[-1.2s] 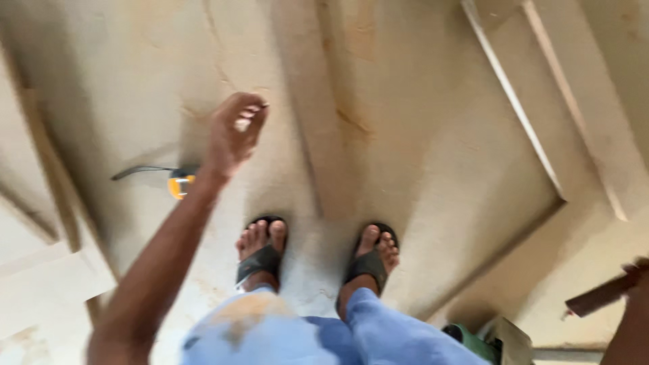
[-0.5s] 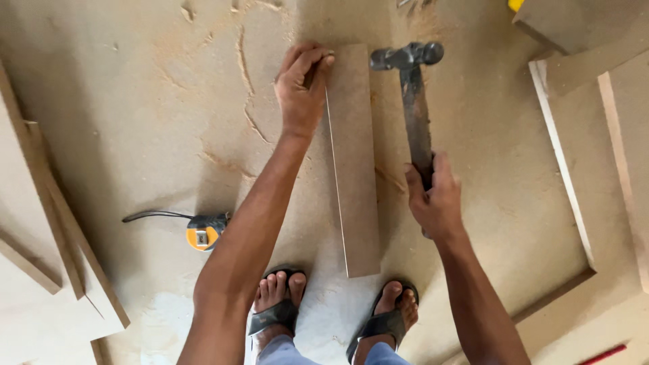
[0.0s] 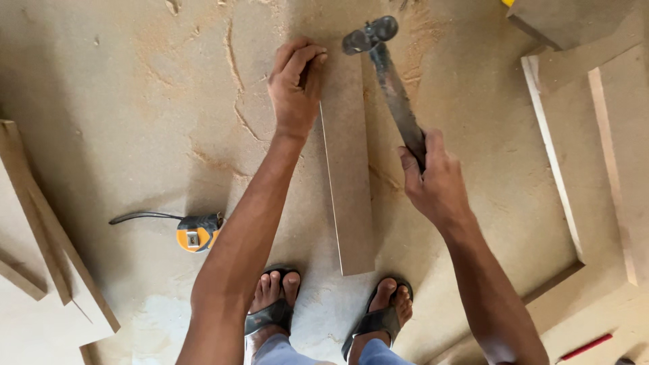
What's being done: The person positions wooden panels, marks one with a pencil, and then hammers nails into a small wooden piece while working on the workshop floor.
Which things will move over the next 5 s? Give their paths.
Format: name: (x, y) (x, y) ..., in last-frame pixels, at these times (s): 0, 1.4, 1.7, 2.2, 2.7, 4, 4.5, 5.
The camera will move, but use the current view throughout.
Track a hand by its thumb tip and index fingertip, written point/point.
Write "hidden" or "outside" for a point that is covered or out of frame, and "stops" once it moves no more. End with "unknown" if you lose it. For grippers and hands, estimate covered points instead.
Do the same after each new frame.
ball-peen hammer: (398, 101) (423, 89) (404, 91) (408, 110) (451, 92) (471, 50) (432, 137) (368, 160)
small narrow wooden piece: (346, 158) (346, 158) (346, 158) (345, 175) (316, 121) (320, 108) (249, 65) (219, 137)
left hand: (320, 57)/(319, 50) (340, 146)/(339, 120) (340, 153)/(342, 132) (362, 167)/(346, 130) (345, 121)/(331, 71) (365, 187)/(381, 173) (318, 149)/(324, 128) (230, 122)/(226, 119)
right hand: (402, 148)/(418, 133) (404, 158)/(427, 146) (404, 157)/(424, 148) (402, 153)/(413, 143) (435, 115)/(445, 117) (450, 72)/(460, 80) (413, 157)/(419, 163) (357, 190)/(364, 193)

